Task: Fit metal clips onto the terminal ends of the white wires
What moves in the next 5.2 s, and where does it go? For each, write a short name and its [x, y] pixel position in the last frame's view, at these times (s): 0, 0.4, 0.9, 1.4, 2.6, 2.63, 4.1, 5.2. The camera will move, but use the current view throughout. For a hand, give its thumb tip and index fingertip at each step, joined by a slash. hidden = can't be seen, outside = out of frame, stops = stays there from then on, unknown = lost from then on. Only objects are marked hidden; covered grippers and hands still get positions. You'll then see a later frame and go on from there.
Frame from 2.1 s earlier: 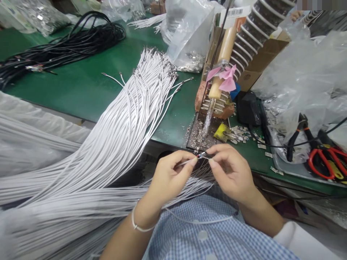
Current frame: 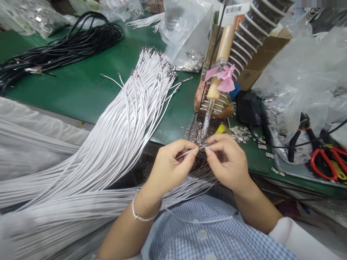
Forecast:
single white wire with metal connector: [187, 153] [188, 157] [183, 183] hidden hidden hidden hidden hidden
bunch of white wires with metal ends: hidden hidden hidden hidden [146, 128] [139, 130] [117, 144] [153, 174]
left hand: [197, 153]/[198, 151] [197, 158]/[199, 157] [192, 184]/[196, 184] [134, 171]/[115, 161] [153, 154]/[144, 152] [145, 155]/[137, 153] [146, 157]/[143, 151] [178, 192]/[180, 198]
right hand: [210, 152]/[209, 155] [210, 157]/[209, 160] [223, 179]/[225, 179] [216, 186]/[217, 189] [203, 191]/[203, 197] [203, 191]/[203, 197] [201, 187]/[202, 193] [185, 182]/[185, 178]

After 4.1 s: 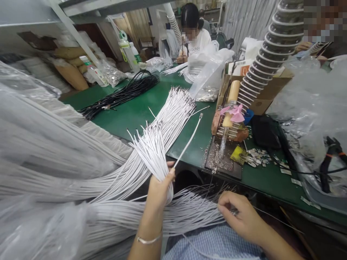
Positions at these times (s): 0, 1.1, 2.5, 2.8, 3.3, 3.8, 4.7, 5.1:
bunch of white wires with metal ends: [156, 157] [178, 186] [186, 188] [185, 187] [181, 185] [182, 192] [184, 194] [185, 196]
left hand: [175, 170]/[172, 165] [200, 206]/[202, 215] [208, 212]/[208, 200] [203, 212]/[202, 200] [194, 199]/[197, 198] [197, 207]/[198, 207] [200, 210]/[199, 207] [201, 212]/[201, 205]
right hand: [222, 206]/[223, 212] [207, 196]/[207, 194] [206, 196]/[211, 203] [204, 199]/[213, 207] [212, 206]/[208, 190] [198, 205]/[207, 208] [206, 196]/[210, 208] [204, 196]/[211, 205]

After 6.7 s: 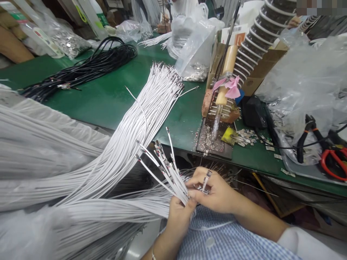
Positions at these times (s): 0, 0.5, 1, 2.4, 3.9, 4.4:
bunch of white wires with metal ends: [176, 182] [175, 182] [179, 179] [182, 183] stops
left hand: [194, 196]/[198, 191] [193, 196]/[191, 188] [188, 190]/[190, 198] [194, 196]/[197, 190] [194, 195]/[195, 189] [194, 195]/[198, 188]
right hand: [191, 194]/[185, 191] [193, 188]/[200, 191] [191, 188]/[192, 185] [192, 187]/[203, 191] [194, 184]/[203, 190] [193, 187]/[197, 190]

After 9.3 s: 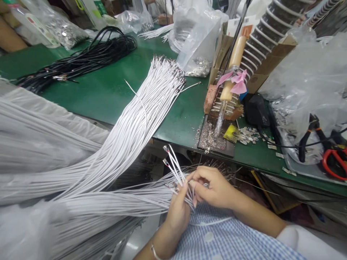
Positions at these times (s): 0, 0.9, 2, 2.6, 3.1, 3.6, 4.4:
bunch of white wires with metal ends: [181, 181] [175, 181] [191, 141] [190, 142] [191, 173] [188, 197] [233, 215]
left hand: [187, 181]/[194, 178] [191, 185]/[191, 186] [210, 146]/[207, 151] [209, 148]/[207, 152] [200, 174]/[207, 177] [197, 210]/[205, 234] [236, 213]/[232, 200]
right hand: [193, 184]/[196, 190] [210, 189]/[210, 189] [223, 150]/[223, 153] [223, 153]/[223, 156] [222, 185]/[219, 189] [192, 203]/[197, 205] unknown

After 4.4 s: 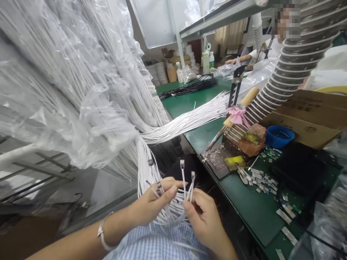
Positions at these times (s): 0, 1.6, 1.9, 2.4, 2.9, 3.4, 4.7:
bunch of white wires with metal ends: [176, 194] [178, 178] [179, 180] [183, 181] stops
left hand: [177, 191]/[186, 193] [180, 184]/[181, 202] [177, 186]/[173, 205] [183, 188]/[177, 203] [187, 176]/[188, 191] [187, 181]/[184, 193] [183, 179]/[184, 185]

